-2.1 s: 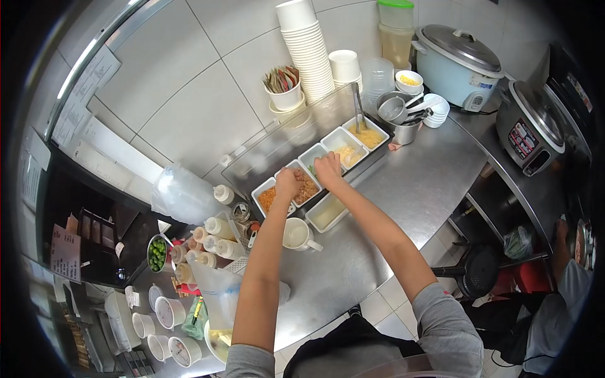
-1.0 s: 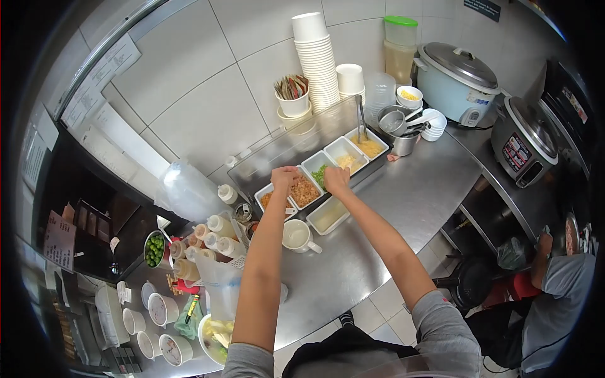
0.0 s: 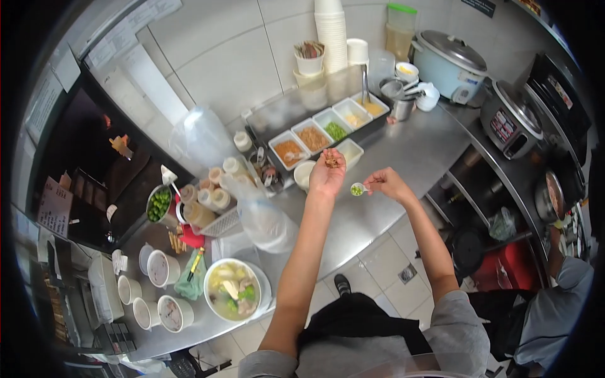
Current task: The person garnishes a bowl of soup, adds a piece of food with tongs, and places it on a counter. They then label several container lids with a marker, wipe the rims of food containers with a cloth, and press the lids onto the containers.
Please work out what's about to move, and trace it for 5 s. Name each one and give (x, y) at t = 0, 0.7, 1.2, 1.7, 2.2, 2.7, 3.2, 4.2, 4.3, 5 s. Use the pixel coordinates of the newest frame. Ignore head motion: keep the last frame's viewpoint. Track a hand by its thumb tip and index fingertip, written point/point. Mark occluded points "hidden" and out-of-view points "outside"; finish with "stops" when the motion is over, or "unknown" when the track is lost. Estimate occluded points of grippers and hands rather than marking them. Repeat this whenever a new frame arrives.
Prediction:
small white plastic spoon: (359, 189) (228, 291) (220, 283) (331, 144) hidden hidden hidden hidden hidden hidden
handful of fried brown garnish: (332, 161) (218, 289) (225, 293) stops
metal tongs: (410, 95) (410, 95) (410, 95) (410, 95) (415, 92) (418, 90) (415, 76) (208, 285) (208, 282) (203, 270)
left hand: (322, 153)/(325, 152) (206, 287)/(212, 284) (208, 297)/(203, 290) (263, 340)/(263, 344) (296, 345)/(298, 351) (300, 366)/(297, 373) (271, 359)/(275, 362) (294, 362)/(293, 359) stops
right hand: (369, 186)/(367, 185) (236, 291)/(237, 288) (229, 282)/(225, 277) (340, 146)/(340, 143) (402, 95)/(404, 92) (421, 78)/(423, 74) (422, 106)/(413, 104) (209, 265)/(194, 268) (207, 262)/(195, 262) (201, 252)/(191, 247)

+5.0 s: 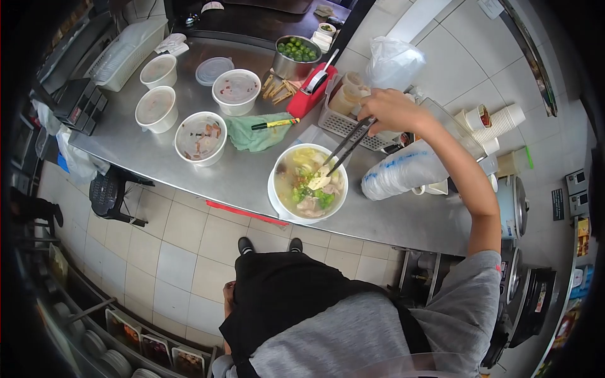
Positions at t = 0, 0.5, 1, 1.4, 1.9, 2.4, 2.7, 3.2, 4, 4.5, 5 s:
metal tongs: (347, 146) (353, 141) (311, 158) (301, 165) (306, 163) (297, 171) (302, 170) (313, 164) (515, 232) (489, 186) hidden
left hand: (233, 282)/(233, 279) (233, 276)/(232, 274) (235, 279)/(232, 276) (235, 278)/(233, 276) (234, 277)/(233, 274) (234, 278)/(233, 276) (233, 276)/(232, 274) (232, 276)/(231, 274) (262, 217)/(259, 215) (261, 260)/(257, 259) (214, 273)/(215, 270)
right hand: (376, 137)/(366, 123) (378, 135)/(371, 121) (336, 144)/(335, 143) (320, 153)/(321, 151) (334, 148)/(334, 146) (321, 158)/(320, 155) (324, 155)/(325, 154) (343, 153)/(343, 150) (512, 254)/(520, 248) (497, 192)/(497, 194) (495, 180)/(499, 174)

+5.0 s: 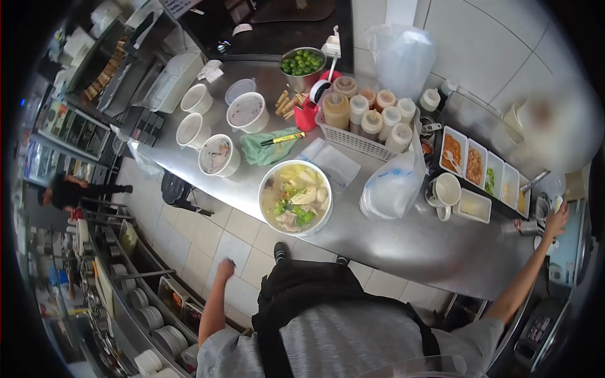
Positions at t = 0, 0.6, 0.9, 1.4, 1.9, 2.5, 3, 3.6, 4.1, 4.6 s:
white bowl of soup: (295, 197) (295, 198) (296, 198) (291, 201) (237, 155) (224, 57) (256, 42) stops
white underplate: (298, 200) (295, 204) (297, 204) (294, 206) (241, 164) (223, 68) (255, 51) stops
left hand: (231, 265)/(233, 263) (259, 187)/(273, 198) (261, 180)/(279, 191) (259, 182)/(275, 193) (204, 138)/(229, 158) (199, 48)/(215, 63) (235, 35)/(247, 48) (236, 34)/(244, 47) (209, 76)/(216, 72) (261, 162)/(275, 160)
right hand: (557, 208)/(564, 198) (332, 212)/(350, 204) (337, 199)/(342, 195) (330, 200)/(333, 196) (275, 140)/(276, 140) (253, 46)/(259, 48) (279, 34)/(286, 39) (265, 32)/(284, 32) (259, 162)/(266, 155) (340, 182)/(360, 226)

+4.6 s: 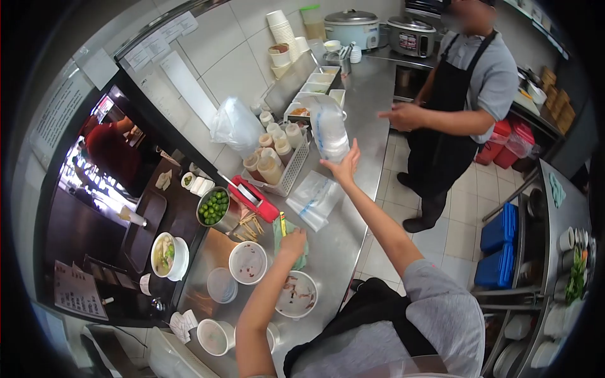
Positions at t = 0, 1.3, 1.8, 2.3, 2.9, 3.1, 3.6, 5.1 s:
green cloth: (288, 242) (288, 244) (299, 246) (302, 249) (291, 246) (290, 248) (274, 269) (274, 269)
yellow marker: (283, 225) (283, 225) (283, 225) (283, 225) (283, 225) (283, 225) (283, 225) (284, 238)
left hand: (301, 249)/(301, 234) (282, 268)/(280, 256) (291, 237)/(285, 236) (303, 265)/(296, 238) (285, 243)/(286, 242) (285, 246)/(278, 235) (237, 342)/(217, 338) (284, 276)/(266, 267)
right hand: (326, 159)/(354, 140) (299, 250)/(299, 248) (297, 232)/(295, 229) (299, 248)/(293, 235) (293, 243)/(292, 239) (298, 241)/(295, 235) (324, 268)/(316, 257) (289, 237)/(281, 236)

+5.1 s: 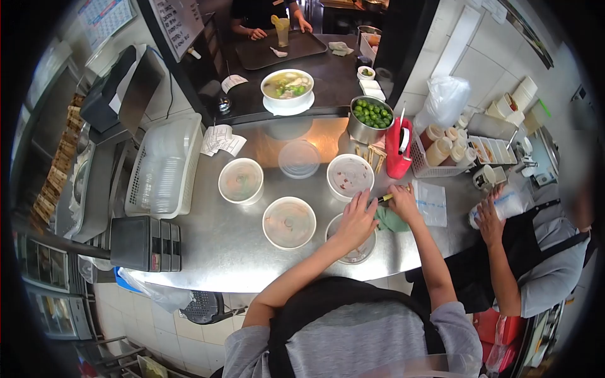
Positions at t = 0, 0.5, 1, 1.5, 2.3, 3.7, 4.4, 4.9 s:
yellow marker: (385, 198) (406, 203) (487, 203) (386, 171) (366, 165) (370, 163) (373, 162) (376, 161)
black marker cap: (372, 201) (379, 223) (346, 199) (321, 182) stops
left hand: (375, 222)/(376, 201) (391, 212)/(380, 233) (352, 209)/(342, 213) (342, 185)/(331, 185) stops
right hand: (393, 202)/(389, 194) (436, 180)/(421, 194) (514, 187)/(498, 193) (378, 157)/(376, 158) (356, 166)/(361, 168) (362, 164)/(367, 166) stops

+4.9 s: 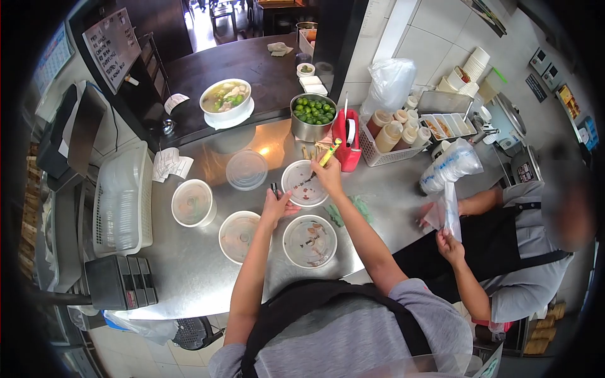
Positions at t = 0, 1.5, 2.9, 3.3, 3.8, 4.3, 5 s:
yellow marker: (327, 157) (358, 163) (242, 225) (242, 227) (241, 227) (244, 222) (242, 221)
black marker cap: (275, 190) (278, 203) (217, 264) stops
left hand: (291, 192)/(279, 194) (294, 216)/(278, 207) (233, 258)/(224, 263) stops
right hand: (312, 162)/(317, 164) (336, 155)/(338, 159) (232, 241)/(239, 236) (232, 242)/(240, 238) (233, 240)/(240, 237) (235, 236)/(242, 234) (235, 235)/(241, 231)

